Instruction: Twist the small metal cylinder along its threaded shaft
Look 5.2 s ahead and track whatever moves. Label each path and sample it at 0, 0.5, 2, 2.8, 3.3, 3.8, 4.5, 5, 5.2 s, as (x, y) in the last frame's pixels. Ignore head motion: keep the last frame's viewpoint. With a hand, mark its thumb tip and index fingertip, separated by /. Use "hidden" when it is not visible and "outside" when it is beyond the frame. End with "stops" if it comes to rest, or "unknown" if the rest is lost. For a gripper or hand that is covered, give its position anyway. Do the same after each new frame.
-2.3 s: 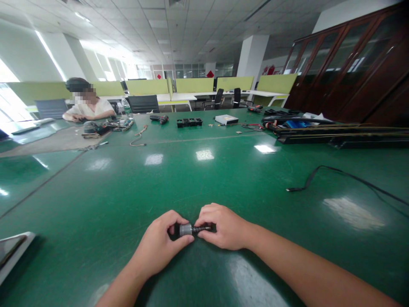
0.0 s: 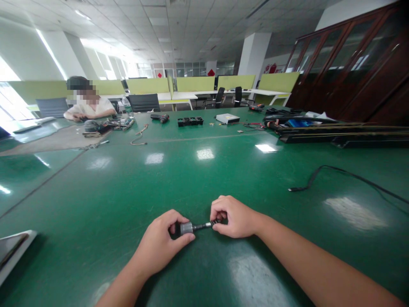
black coiled sleeve with end cap: (219, 222) (207, 226) (206, 227) (207, 228) (208, 228) (209, 228) (213, 227) (218, 224) (211, 224)
right hand: (216, 226)/(215, 226) (205, 233)/(196, 227) (202, 236)/(197, 231) (204, 234)/(199, 232) (203, 237)/(202, 231) (204, 235)/(204, 232) (210, 235)/(209, 232) (214, 230)/(214, 229) (205, 233)/(204, 229)

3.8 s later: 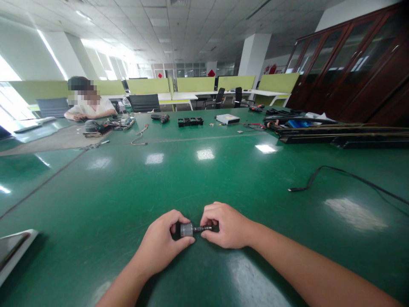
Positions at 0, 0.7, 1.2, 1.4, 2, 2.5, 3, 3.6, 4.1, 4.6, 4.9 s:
black coiled sleeve with end cap: (209, 228) (213, 227) (218, 224) (211, 224) (208, 230) (208, 231) (208, 231) (211, 230) (220, 230) (211, 228) (206, 230)
right hand: (204, 235)/(205, 232) (210, 234)/(210, 231) (215, 230)/(214, 229) (206, 233)/(204, 229) (202, 237)/(198, 233) (204, 237)/(200, 233) (204, 238)/(201, 235) (207, 238)/(207, 234) (218, 238)/(219, 235) (206, 237)/(208, 233) (203, 241)/(197, 231)

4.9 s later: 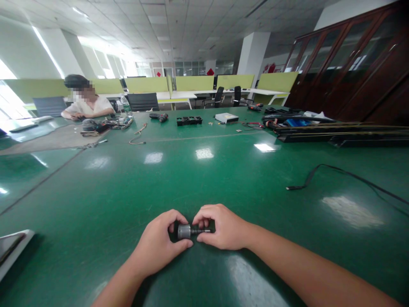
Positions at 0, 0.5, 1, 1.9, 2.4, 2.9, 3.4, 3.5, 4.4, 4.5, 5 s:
black coiled sleeve with end cap: (204, 229) (204, 229) (203, 228) (204, 229) (206, 229) (209, 229) (211, 227) (212, 227) (205, 225) stops
left hand: (187, 242)/(186, 228) (187, 240)/(185, 230) (188, 240)/(186, 230) (188, 238)/(185, 230) (187, 239)/(185, 230) (187, 237)/(185, 230) (187, 238)/(185, 229) (187, 237)/(185, 230) (186, 237)/(185, 226) (186, 237)/(185, 226) (188, 233)/(188, 224)
right hand: (201, 240)/(195, 230) (198, 238)/(193, 233) (198, 237)/(195, 231) (202, 235)/(199, 232) (201, 237)/(202, 232) (205, 234)/(206, 231) (207, 233)/(207, 230) (208, 233)/(209, 230) (202, 233)/(196, 227) stops

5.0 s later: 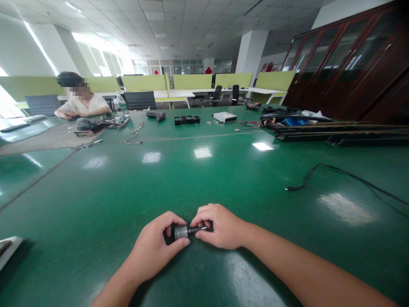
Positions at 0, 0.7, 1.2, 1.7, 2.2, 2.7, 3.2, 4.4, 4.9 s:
black coiled sleeve with end cap: (201, 229) (201, 228) (202, 228) (202, 229) (204, 228) (207, 228) (210, 225) (202, 229) (202, 231)
right hand: (199, 236)/(192, 232) (193, 236)/(187, 231) (196, 236)/(190, 232) (197, 240)/(193, 233) (198, 238)/(197, 233) (202, 236)/(203, 232) (206, 232)/(205, 230) (199, 236)/(194, 232) (196, 242)/(192, 235)

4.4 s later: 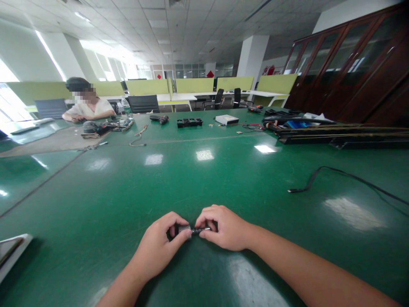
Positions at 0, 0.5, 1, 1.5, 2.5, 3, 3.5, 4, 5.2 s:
black coiled sleeve with end cap: (206, 229) (206, 231) (205, 230) (205, 229) (208, 229) (209, 230) (211, 228) (214, 227) (218, 224)
left hand: (189, 230)/(188, 229) (189, 241)/(187, 231) stops
right hand: (203, 236)/(198, 232) (200, 241)/(197, 235) (199, 239)/(192, 232) (201, 238)/(195, 234) (203, 238)/(201, 234) (205, 237)/(204, 233) (208, 236)/(207, 233) (212, 233)/(210, 231) (217, 229)/(215, 229)

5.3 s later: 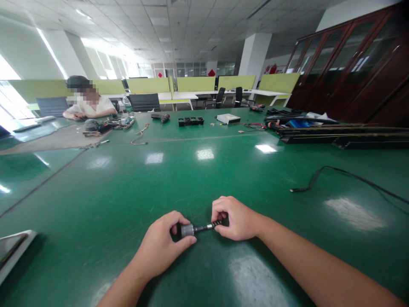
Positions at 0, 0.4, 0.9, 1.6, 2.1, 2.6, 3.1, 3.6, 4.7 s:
black coiled sleeve with end cap: (220, 223) (210, 226) (210, 224) (209, 227) (209, 227) (210, 228) (210, 228) (211, 228) (214, 227)
right hand: (219, 227)/(217, 227) (209, 234)/(199, 227) (203, 232)/(199, 227) (204, 238)/(199, 232) (205, 236)/(200, 232) (205, 239)/(202, 233) (205, 237)/(204, 232) (206, 236)/(205, 231) (210, 234)/(210, 231)

